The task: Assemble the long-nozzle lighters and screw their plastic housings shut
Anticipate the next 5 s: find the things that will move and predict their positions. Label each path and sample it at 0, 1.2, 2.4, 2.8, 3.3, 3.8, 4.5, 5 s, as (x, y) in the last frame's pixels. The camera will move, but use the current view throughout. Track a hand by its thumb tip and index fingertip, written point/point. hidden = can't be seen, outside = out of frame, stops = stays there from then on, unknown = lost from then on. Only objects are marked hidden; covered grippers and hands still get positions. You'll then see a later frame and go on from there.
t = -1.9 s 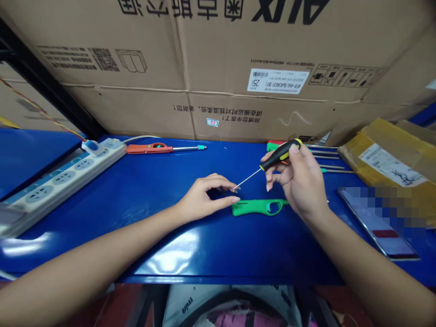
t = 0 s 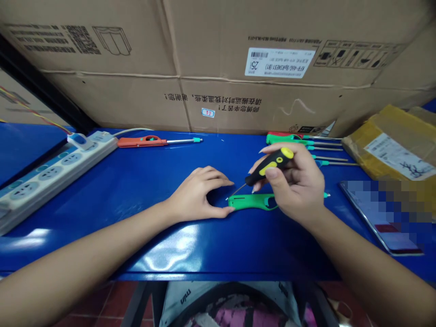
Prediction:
black and yellow screwdriver: (262, 170) (262, 173) (262, 174) (262, 173) (259, 175) (253, 175) (253, 184) (252, 176)
tiny metal screw: (227, 199) (235, 200) (236, 201) (236, 200) hidden hidden hidden hidden
left hand: (234, 211)/(236, 187) (235, 214)/(238, 198) (235, 214)/(238, 199) (236, 214)/(238, 199) (238, 217)/(237, 201) stops
right hand: (264, 167)/(265, 155) (257, 175)/(259, 158) (256, 177)/(259, 159) (256, 178)/(258, 158) (247, 185)/(246, 158) (259, 178)/(241, 156) (251, 195)/(235, 167) (257, 178)/(242, 155)

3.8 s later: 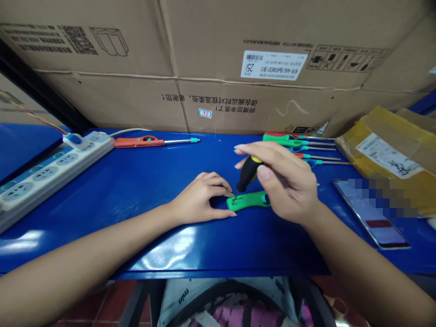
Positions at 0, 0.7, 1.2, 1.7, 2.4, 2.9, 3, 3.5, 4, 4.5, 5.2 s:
black and yellow screwdriver: (247, 173) (248, 180) (247, 173) (253, 180) (253, 179) (248, 180) (247, 175) (242, 189) (251, 178) (246, 175) (247, 176)
right hand: (253, 175)/(236, 154) (246, 191)/(230, 164) (252, 176)/(237, 153) (244, 186)/(238, 165) (245, 188)/(237, 168) (252, 181)/(235, 165) (257, 175)/(232, 153) (243, 194)/(229, 178) (242, 184)/(238, 166) (253, 177)/(233, 154) (250, 179)/(234, 157)

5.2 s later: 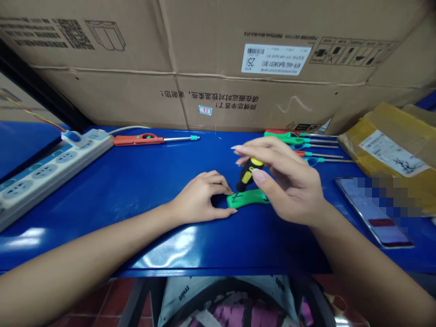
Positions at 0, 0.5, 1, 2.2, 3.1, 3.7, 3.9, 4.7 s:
black and yellow screwdriver: (247, 174) (253, 174) (249, 175) (249, 176) (248, 176) (240, 181) (242, 178) (248, 152)
green long-nozzle lighter: (255, 196) (253, 197) (252, 199) (249, 198) (250, 198) (251, 199) (252, 199) (246, 196)
left hand: (236, 212)/(234, 198) (236, 211)/(234, 198) (236, 211)/(234, 198) (237, 210)/(235, 198) (236, 207)/(234, 197) (234, 208)/(233, 198) (235, 208)/(234, 198) (230, 210)/(227, 190)
right hand: (251, 177)/(234, 155) (251, 181)/(240, 148) (242, 186)/(237, 161) (242, 187)/(234, 162) (238, 185)/(238, 168) (246, 186)/(230, 172) (242, 187)/(233, 170) (253, 154)/(263, 143)

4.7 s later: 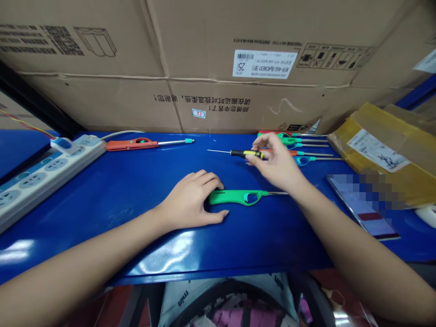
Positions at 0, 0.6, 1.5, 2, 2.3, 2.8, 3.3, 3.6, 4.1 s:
black and yellow screwdriver: (241, 153) (230, 162) stops
green long-nozzle lighter: (241, 197) (220, 184) (206, 175) (221, 187) (220, 186) (220, 191) (219, 184) (229, 178) (268, 152)
left hand: (226, 212)/(223, 191) (207, 186)/(213, 179) (204, 181)/(206, 174) (219, 195)/(221, 184) (218, 194)/(219, 182) (218, 198)/(220, 189) (216, 193)/(219, 183) (213, 187)/(209, 178) (180, 154)/(178, 142)
right hand: (247, 155)/(256, 144) (268, 193)/(266, 182) (267, 172)/(265, 175) (247, 188)/(243, 186) (249, 185)/(246, 183) (247, 188)/(246, 189) (244, 184)/(241, 184) (250, 182)/(245, 173) (267, 159)/(264, 150)

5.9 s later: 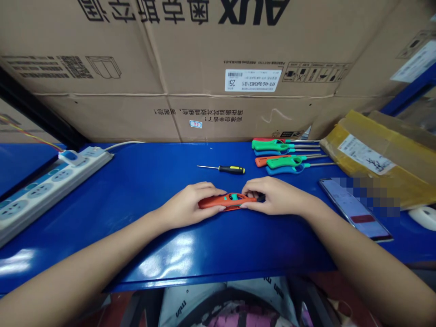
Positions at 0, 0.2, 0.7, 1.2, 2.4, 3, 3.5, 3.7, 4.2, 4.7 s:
orange lighter housing cover half: (223, 199) (219, 189) (222, 187) (222, 187) (222, 187) (220, 186) (221, 176) (222, 173) (223, 178) (223, 178)
orange lighter housing base half: (225, 207) (225, 208) (224, 210) (229, 211) (229, 207) (233, 214) (233, 214) (233, 214) (233, 214) (227, 217)
lighter fuel tank and metal nozzle assembly: hidden (225, 204) (226, 206) (229, 204) (227, 195) stops
teal lighter trigger: (234, 196) (237, 203) (237, 203) (240, 206) (241, 193) (246, 190) (249, 188) (249, 188) (238, 188) (240, 188)
left hand: (222, 208)/(228, 194) (215, 189)/(219, 180) (218, 222)/(218, 205) (220, 219)/(221, 207) (217, 214)/(214, 208) (207, 186)/(203, 185) (202, 177)/(206, 174) (200, 177)/(204, 171) (214, 199)/(210, 197) (214, 224)/(210, 215)
right hand: (245, 206)/(246, 201) (242, 192)/(243, 196) (247, 214)/(250, 205) (248, 197)/(253, 199) (248, 189)/(251, 193) (242, 185)/(242, 181) (247, 175)/(247, 174) (249, 177)/(254, 177) (240, 190)/(243, 191) (249, 191)/(251, 193)

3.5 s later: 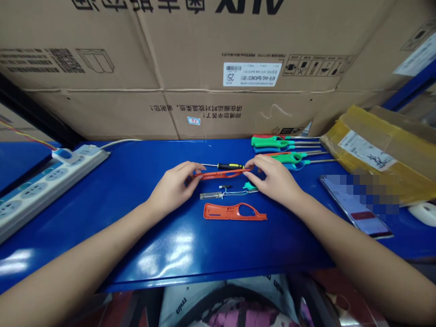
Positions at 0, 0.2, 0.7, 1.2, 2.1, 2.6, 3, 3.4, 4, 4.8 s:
orange lighter housing base half: (233, 213) (233, 213) (233, 213) (226, 215) (226, 214) (225, 216) (226, 216) (225, 215) (223, 211) (224, 205)
lighter fuel tank and metal nozzle assembly: (225, 194) (225, 194) (225, 194) (226, 194) (229, 193) (235, 207) (231, 211) (229, 213) (226, 211) (226, 202)
teal lighter trigger: (249, 186) (249, 186) (238, 186) stops
left hand: (200, 175)/(205, 172) (199, 175)/(202, 169) (213, 197)/(209, 195) (213, 223)/(210, 214) (214, 198)/(219, 193) (209, 223)/(214, 212) (218, 222)/(217, 213) (217, 221)/(216, 215) (216, 212)/(223, 208) (213, 209)/(220, 201)
right hand: (247, 173)/(247, 172) (249, 174)/(253, 175) (239, 188)/(243, 189) (249, 189)/(250, 191) (234, 196)/(229, 189) (235, 212)/(229, 210) (230, 215)/(227, 214) (225, 217)/(223, 217) (227, 212)/(224, 207) (260, 197)/(261, 198)

